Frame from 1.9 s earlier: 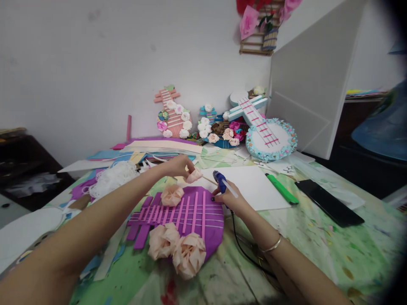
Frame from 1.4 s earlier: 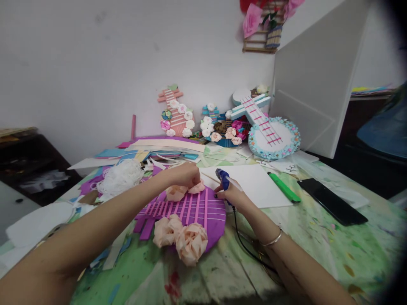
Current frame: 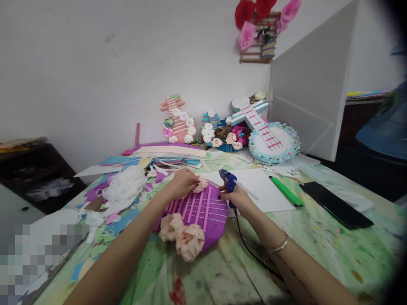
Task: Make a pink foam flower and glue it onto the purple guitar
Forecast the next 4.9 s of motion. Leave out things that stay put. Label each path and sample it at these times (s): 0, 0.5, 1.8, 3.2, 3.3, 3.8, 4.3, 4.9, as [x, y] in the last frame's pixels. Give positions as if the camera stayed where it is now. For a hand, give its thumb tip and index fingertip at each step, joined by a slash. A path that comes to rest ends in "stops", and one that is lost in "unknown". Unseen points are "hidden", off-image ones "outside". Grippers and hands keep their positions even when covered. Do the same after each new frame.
blue hot glue gun: [229, 180] hidden [216, 191] [222, 188] [222, 188] [221, 189] stops

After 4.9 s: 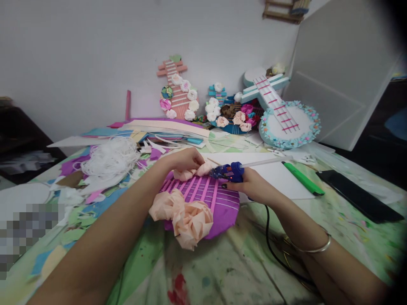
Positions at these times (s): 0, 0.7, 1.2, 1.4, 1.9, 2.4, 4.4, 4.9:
blue hot glue gun: [230, 172] [234, 171] [239, 170] [240, 169] [249, 160] [238, 166] [263, 155] [265, 156]
purple foam guitar: [204, 199] [204, 199] [204, 199] [203, 198] [201, 198] [203, 198] [213, 164] [216, 166]
pale pink foam flower: [204, 169] [205, 169] [206, 171] [206, 172] [205, 171] [206, 172] [235, 139] [233, 140]
left hand: [196, 168]/[202, 173] [195, 168]/[202, 172] [198, 169]/[203, 170] [198, 170]/[204, 170] [199, 170]/[204, 171] [201, 169]/[204, 171] [224, 135]/[232, 137] [234, 142]/[234, 140]
right hand: [225, 185]/[223, 180] [229, 185]/[225, 178] [234, 184]/[231, 178] [235, 183]/[234, 178] [242, 175]/[244, 173] [228, 183]/[233, 181] [243, 165]/[246, 156] [244, 165]/[249, 157]

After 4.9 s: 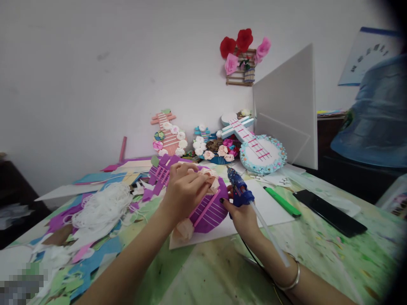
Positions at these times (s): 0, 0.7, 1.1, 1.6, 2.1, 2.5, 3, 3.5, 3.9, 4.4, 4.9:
blue hot glue gun: [239, 188] [239, 190] [225, 203] [209, 225] [219, 213] [222, 206] [224, 204] [222, 205] [229, 195] [227, 198] [224, 200]
purple foam guitar: [200, 203] [205, 197] [202, 204] [184, 210] [186, 218] [185, 216] [188, 213] [192, 212] [188, 202] [188, 207] [188, 209]
pale pink foam flower: [209, 181] [208, 180] [200, 184] [196, 188] [198, 206] [199, 201] [201, 198] [199, 198] [193, 190] [195, 193] [196, 195]
left hand: [209, 183]/[211, 181] [204, 184]/[207, 185] [193, 187]/[201, 188] [193, 193]/[201, 193] [199, 209]/[201, 210] [197, 203]/[202, 203] [198, 209]/[204, 191] [195, 227]/[206, 190] [187, 218]/[194, 184] [189, 220]/[197, 186] [188, 221]/[198, 187]
right hand: [224, 198]/[228, 190] [225, 199]/[229, 190] [220, 208]/[222, 203] [204, 229]/[205, 220] [205, 225]/[210, 216] [209, 218]/[212, 215] [211, 215]/[213, 220] [209, 216]/[212, 215] [216, 205]/[219, 205] [219, 212]/[224, 215] [215, 213]/[221, 212]

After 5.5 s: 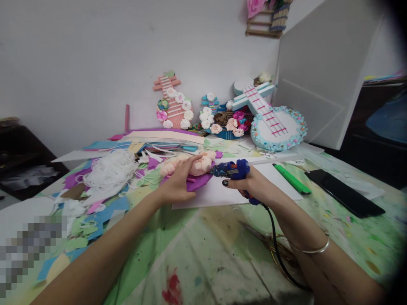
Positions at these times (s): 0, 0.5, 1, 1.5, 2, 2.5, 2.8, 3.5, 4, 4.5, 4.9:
blue hot glue gun: [233, 169] [235, 169] [236, 168] [236, 170] [233, 171] [235, 169] [239, 168] [239, 168] [238, 167] [244, 163] [248, 157]
pale pink foam flower: [201, 165] [202, 166] [202, 165] [203, 167] [202, 167] [202, 167] [203, 167] [203, 169] [203, 169] [203, 176] [205, 179]
left hand: [191, 189]/[204, 157] [192, 190]/[205, 158] [193, 190]/[203, 165] [194, 190]/[205, 166] [193, 190]/[205, 167] [194, 190]/[204, 167] [194, 189]/[205, 169] [193, 189]/[205, 172] [194, 189]/[204, 171] [194, 193]/[205, 176] [193, 197]/[208, 175]
right hand: [223, 182]/[227, 181] [224, 181]/[232, 183] [227, 180]/[234, 183] [227, 183]/[230, 183] [223, 183]/[224, 180] [225, 182]/[227, 180] [230, 180]/[231, 181] [231, 180]/[233, 181] [230, 181]/[233, 183] [236, 174]/[238, 177] [238, 168]/[241, 172]

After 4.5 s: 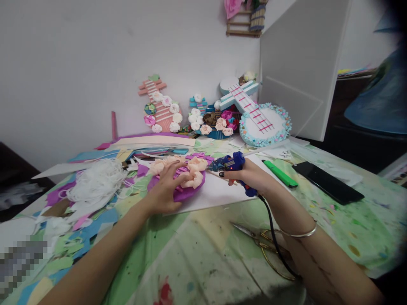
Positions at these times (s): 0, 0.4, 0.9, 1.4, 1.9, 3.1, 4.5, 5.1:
blue hot glue gun: [230, 163] [234, 156] [227, 161] [218, 169] [224, 165] [230, 160] [214, 176] [213, 178]
purple foam guitar: [180, 177] [179, 178] [178, 179] [176, 178] [174, 176] [169, 164] [176, 173] [176, 175]
pale pink foam flower: [192, 179] [194, 182] [195, 182] [195, 180] [194, 175] hidden [179, 166] [180, 167]
left hand: [184, 197]/[194, 179] [183, 201]/[197, 178] [188, 205]/[192, 184] [188, 204]/[193, 185] [182, 196]/[192, 177] [157, 171]/[159, 169] [155, 175]/[159, 176] [156, 176]/[161, 177]
right hand: [222, 175]/[225, 177] [224, 169]/[228, 172] [216, 173]/[218, 175] [208, 177]/[210, 172] [213, 173]/[215, 170] [218, 170]/[221, 169] [206, 186]/[214, 188] [205, 188]/[211, 190]

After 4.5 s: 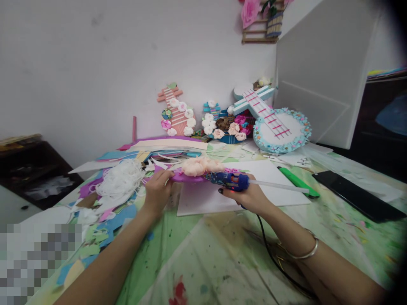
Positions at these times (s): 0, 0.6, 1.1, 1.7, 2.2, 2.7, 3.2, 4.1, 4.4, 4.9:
pale pink foam flower: [193, 169] [195, 169] [195, 170] [195, 169] [195, 169] [195, 170] [194, 171] [191, 171] [187, 174] [182, 169]
right hand: [221, 190]/[229, 192] [220, 192]/[225, 194] [220, 192]/[219, 188] [221, 191]/[224, 191] [222, 190]/[225, 191] [221, 191]/[224, 191] [220, 191]/[223, 190] [223, 189]/[225, 191] [220, 192]/[225, 195] [224, 186]/[228, 187]

